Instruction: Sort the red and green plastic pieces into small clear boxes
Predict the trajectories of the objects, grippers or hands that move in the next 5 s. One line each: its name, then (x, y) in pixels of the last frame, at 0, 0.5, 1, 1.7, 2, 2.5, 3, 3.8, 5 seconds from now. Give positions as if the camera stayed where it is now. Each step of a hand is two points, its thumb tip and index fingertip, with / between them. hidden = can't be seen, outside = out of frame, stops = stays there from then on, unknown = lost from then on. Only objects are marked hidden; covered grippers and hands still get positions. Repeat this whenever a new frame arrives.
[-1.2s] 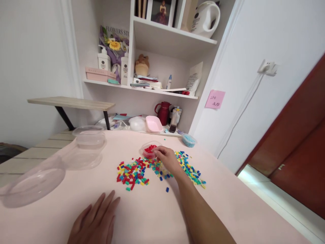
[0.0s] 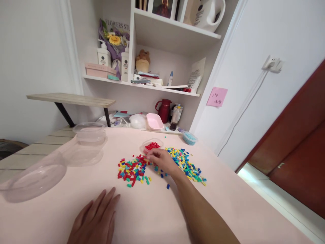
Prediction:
right hand: (149, 158)/(149, 161) (158, 148)/(155, 150) (160, 161)/(154, 166) (158, 164)/(154, 162) (156, 162)/(153, 161) (154, 165)/(150, 158) (154, 165)/(150, 162) (154, 155)/(151, 156) (152, 163)/(148, 160)

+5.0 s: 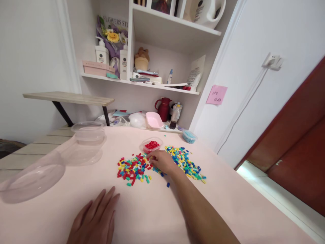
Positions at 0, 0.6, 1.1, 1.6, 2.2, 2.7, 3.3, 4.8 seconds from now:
right hand: (151, 162)/(147, 159) (152, 152)/(149, 151) (158, 148)/(155, 151) (153, 167)/(149, 165) (150, 158)/(152, 163) (156, 144)/(154, 141) (149, 163)/(149, 164) (154, 144)/(151, 140)

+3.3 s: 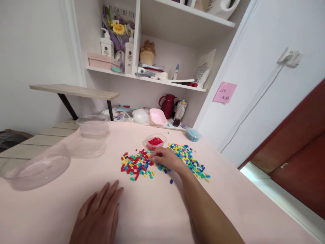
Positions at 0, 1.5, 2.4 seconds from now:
right hand: (153, 159)/(153, 160) (158, 140)/(155, 136) (153, 166)/(151, 166)

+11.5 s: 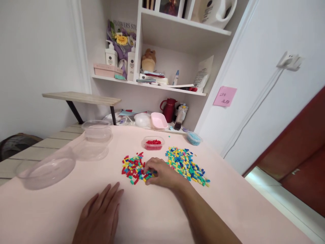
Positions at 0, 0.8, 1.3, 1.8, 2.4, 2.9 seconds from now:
right hand: (147, 185)/(145, 176) (150, 168)/(145, 168) (154, 155)/(152, 157) (161, 141)/(158, 141) (148, 176)/(145, 170) (150, 174)/(145, 170)

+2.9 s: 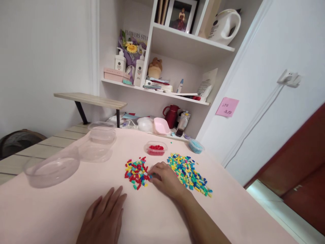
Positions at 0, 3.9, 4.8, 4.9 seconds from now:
right hand: (152, 179)/(148, 175) (151, 164)/(148, 159) (154, 158)/(149, 157) (153, 161)/(148, 159)

